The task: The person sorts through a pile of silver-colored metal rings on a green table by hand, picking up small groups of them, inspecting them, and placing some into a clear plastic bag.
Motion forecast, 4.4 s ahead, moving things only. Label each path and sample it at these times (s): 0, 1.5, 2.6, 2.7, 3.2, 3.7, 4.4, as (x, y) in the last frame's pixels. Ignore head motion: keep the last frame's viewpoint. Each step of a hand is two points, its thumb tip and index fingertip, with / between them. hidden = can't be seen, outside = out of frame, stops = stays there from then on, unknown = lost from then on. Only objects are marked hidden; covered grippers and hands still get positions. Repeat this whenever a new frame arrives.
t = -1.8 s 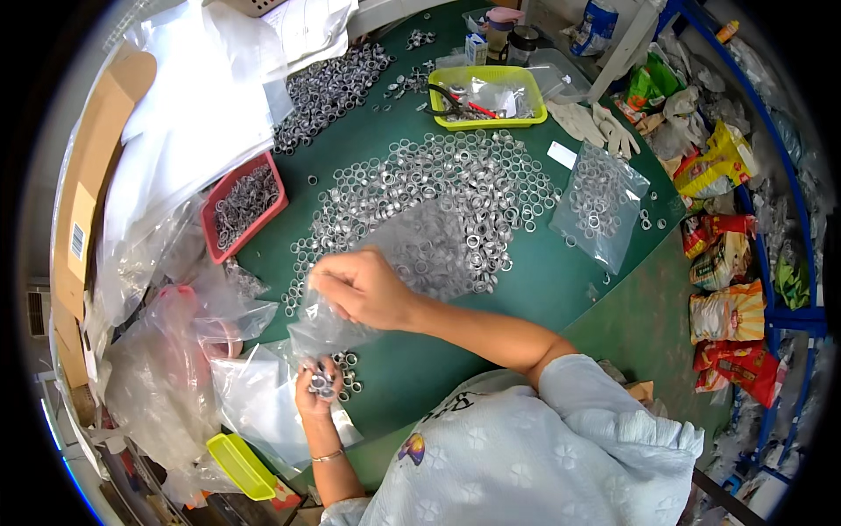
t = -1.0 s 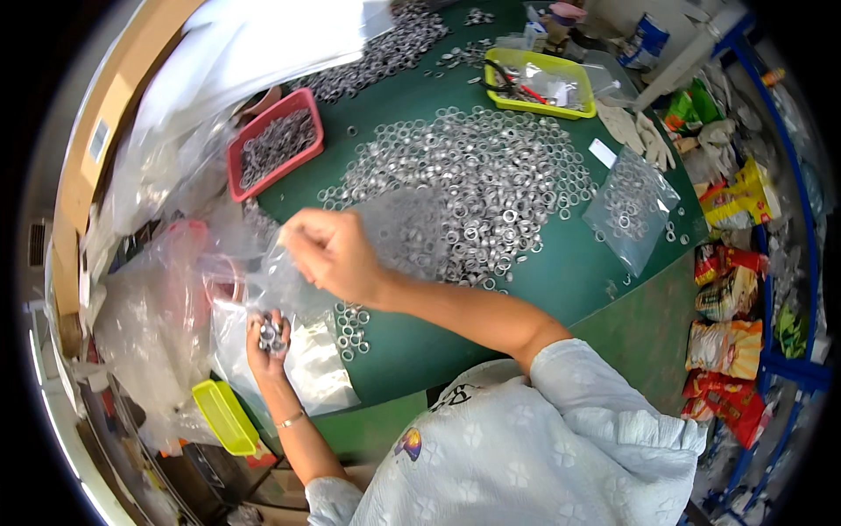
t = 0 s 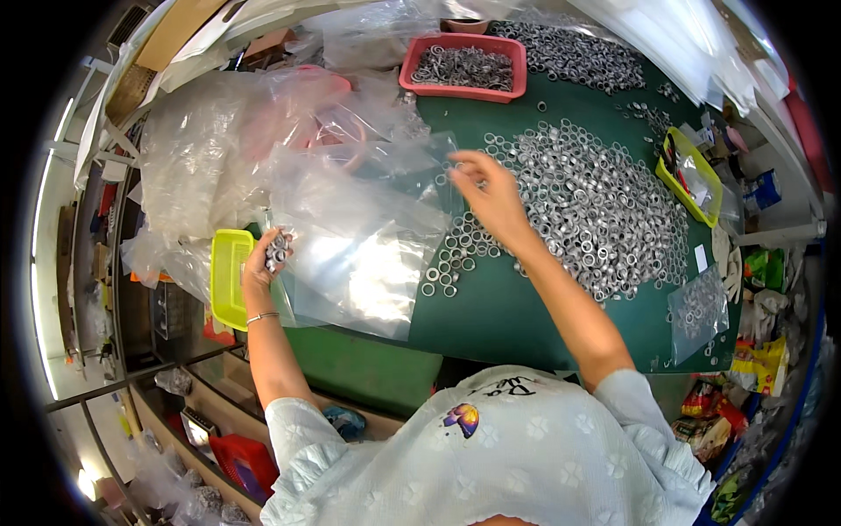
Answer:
clear plastic bag: (365, 210) (351, 255) (335, 263) (330, 263) (358, 276) (365, 266) (368, 270)
handful of silver metal rings: (277, 250) (372, 345) (362, 250) (361, 242) stops
left hand: (274, 228)/(282, 229) (350, 325)/(352, 319) (307, 250)/(272, 239) (299, 247)/(247, 234) (410, 343)/(378, 295) (348, 269)/(309, 261) (369, 282)/(327, 251)
right hand: (447, 179)/(452, 155) (384, 250)/(385, 250) (397, 309)/(380, 309) (403, 302)/(385, 301) (422, 301)/(421, 292) (426, 241)/(406, 227) (415, 251)/(369, 233)

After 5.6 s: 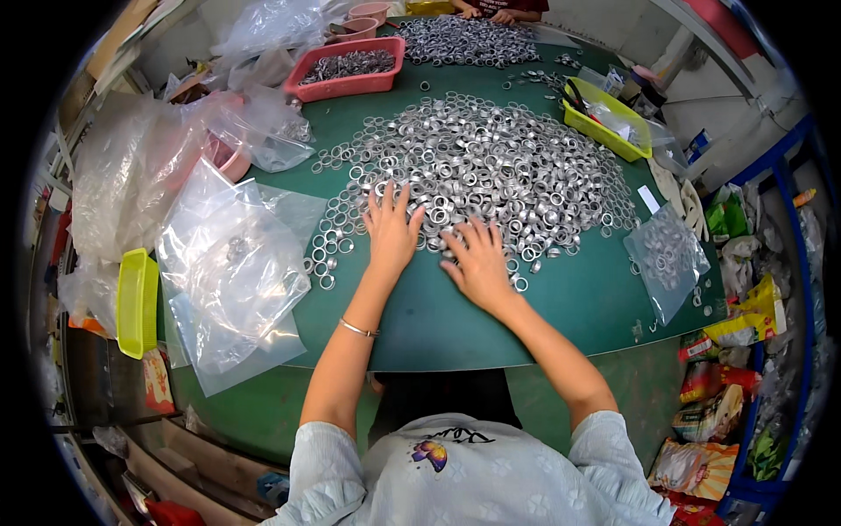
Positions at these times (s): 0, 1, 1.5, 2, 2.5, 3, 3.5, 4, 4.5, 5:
handful of silver metal rings: hidden hidden (440, 342) (443, 330) (436, 337) (458, 306) (468, 332) (460, 336) stops
silver metal ring: hidden hidden hidden hidden (500, 298) (530, 295) (556, 292) stops
left hand: (412, 214)/(401, 183) (434, 306)/(438, 288) (447, 316)/(459, 306) (441, 309)/(458, 304) (457, 323)/(463, 314) (468, 306)/(464, 291) (465, 305)/(478, 318) (467, 313)/(474, 322) (466, 313)/(482, 312) (459, 304)/(476, 307)
right hand: (447, 265)/(446, 234) (483, 284)/(485, 277) (480, 262)/(480, 253) (484, 246)/(487, 242) (506, 301)/(507, 302) (507, 293)/(523, 275) (476, 341)/(481, 315) (505, 302)/(517, 285) (489, 281)/(496, 272) (479, 311)/(481, 302)

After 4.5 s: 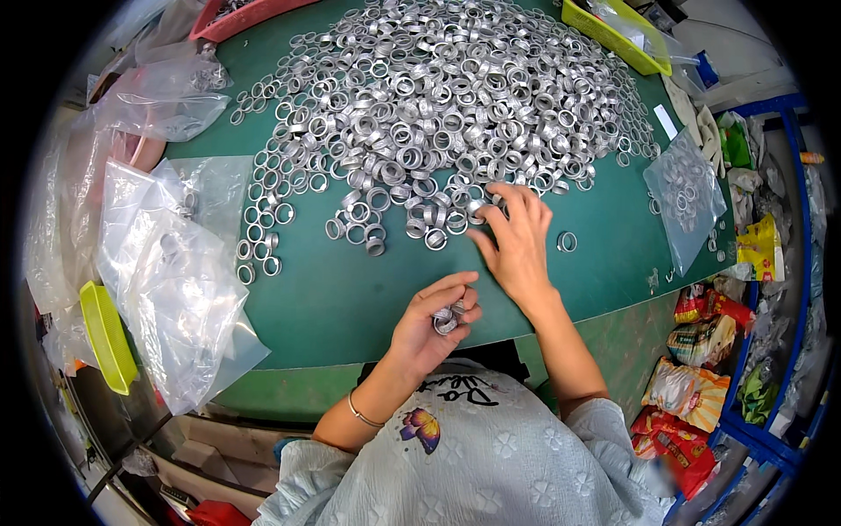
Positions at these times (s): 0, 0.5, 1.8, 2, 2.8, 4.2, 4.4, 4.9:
handful of silver metal rings: (445, 320) (440, 313) (419, 334) (418, 337) (418, 316) (396, 319) (404, 331) (409, 334)
left hand: (452, 282)/(473, 277) (442, 273)/(464, 269) (422, 307)/(436, 295) (429, 305)/(440, 287) (446, 312)/(444, 277) (423, 312)/(429, 295) stops
right hand: (479, 231)/(487, 220) (470, 282)/(472, 271) (477, 266)/(486, 241) (456, 254)/(463, 238) (450, 293)/(438, 282) (500, 261)/(520, 234) (478, 251)/(490, 221) (535, 246)/(534, 221)

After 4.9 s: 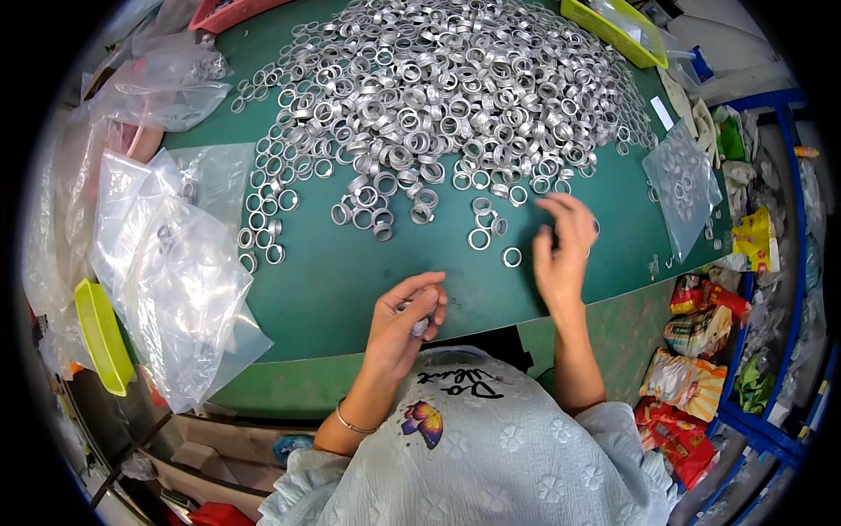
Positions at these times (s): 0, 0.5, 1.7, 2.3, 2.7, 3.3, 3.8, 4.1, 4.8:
clear plastic bag: (177, 297) (177, 297) (177, 297) (177, 297) (177, 297) (177, 297) (177, 297) (177, 297) (146, 303)
handful of silver metal rings: (418, 320) (444, 317) (437, 328) (430, 333) (409, 331) (371, 320) (350, 328) (271, 385) (117, 327)
left hand: (433, 293)/(442, 277) (441, 288)/(458, 280) (455, 299)/(464, 286) (427, 288)/(445, 295) (431, 296)/(435, 277) (365, 277)/(401, 253) (369, 285)/(393, 258) (310, 319)/(315, 293) (77, 286)/(94, 260)
right hand: (541, 231)/(540, 206) (481, 282)/(483, 268) (508, 268)/(503, 240) (491, 277)/(488, 252) (443, 231)/(445, 199) (412, 214)/(414, 200) (426, 267)/(423, 256) (303, 295)/(282, 214) (201, 241)/(173, 225)

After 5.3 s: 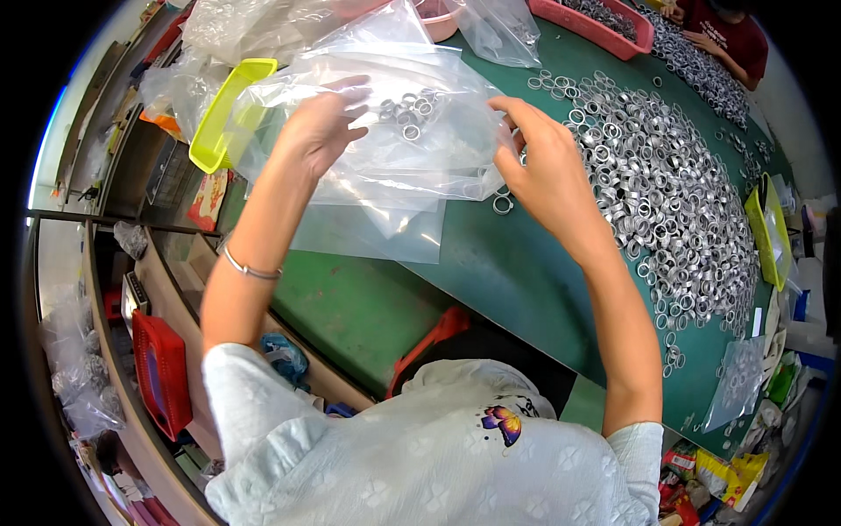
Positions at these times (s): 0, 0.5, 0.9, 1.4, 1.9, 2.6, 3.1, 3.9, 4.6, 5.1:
clear plastic bag: (374, 134) (376, 144) (376, 154) (377, 152) (380, 150) (406, 168) stops
handful of silver metal rings: (409, 112) (409, 112) (396, 136) (405, 142) (409, 136) (415, 129) stops
handful of silver metal rings: hidden hidden hidden hidden hidden hidden (590, 198) (594, 299) (582, 323) (575, 319)
left hand: (363, 86)/(368, 76) (389, 133)/(407, 129) (371, 152)/(380, 147) (397, 116)/(404, 109) (410, 118)/(417, 109) (556, 266)/(578, 243) (583, 196)/(594, 192) (609, 305)/(618, 293) (585, 294)/(601, 309) (582, 288)/(599, 305)
right hand: (505, 143)/(497, 108) (485, 126)/(484, 106) (484, 136)/(481, 115) (487, 142)/(485, 122) (473, 152)/(480, 128) (613, 223)/(624, 201) (631, 273)/(638, 266) (611, 328)/(621, 306) (627, 300)/(639, 281) (618, 291)/(626, 284)

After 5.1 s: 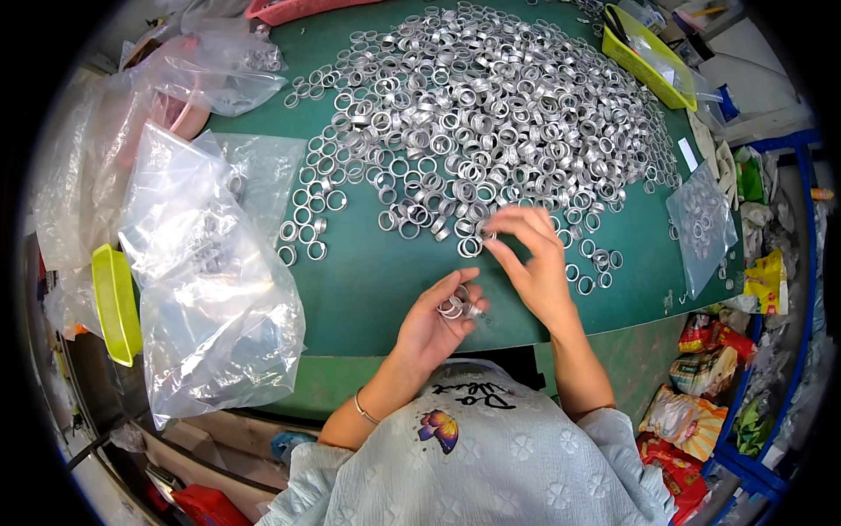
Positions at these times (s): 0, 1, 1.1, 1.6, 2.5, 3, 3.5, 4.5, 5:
handful of silver metal rings: (457, 305) (433, 243) (426, 252) (431, 294) (448, 291) (445, 292) (435, 293) (440, 325) (436, 323)
silver metal ring: hidden hidden hidden hidden (475, 192) (461, 243) (459, 274) (475, 299) (474, 293)
left hand: (445, 271)/(476, 273) (440, 243)/(432, 229) (437, 249)/(436, 236) (420, 260)/(454, 256) (435, 261)/(460, 252) (446, 269)/(453, 243) (463, 299)/(457, 252) (469, 318)/(468, 278) (466, 312)/(463, 272)
right hand: (484, 251)/(487, 238) (521, 205)/(522, 210) (532, 207)/(534, 212) (485, 241)/(489, 238) (475, 203)/(479, 199) (475, 247)/(465, 239) (477, 288)/(467, 278) (484, 298)/(481, 298) (498, 284)/(476, 300)

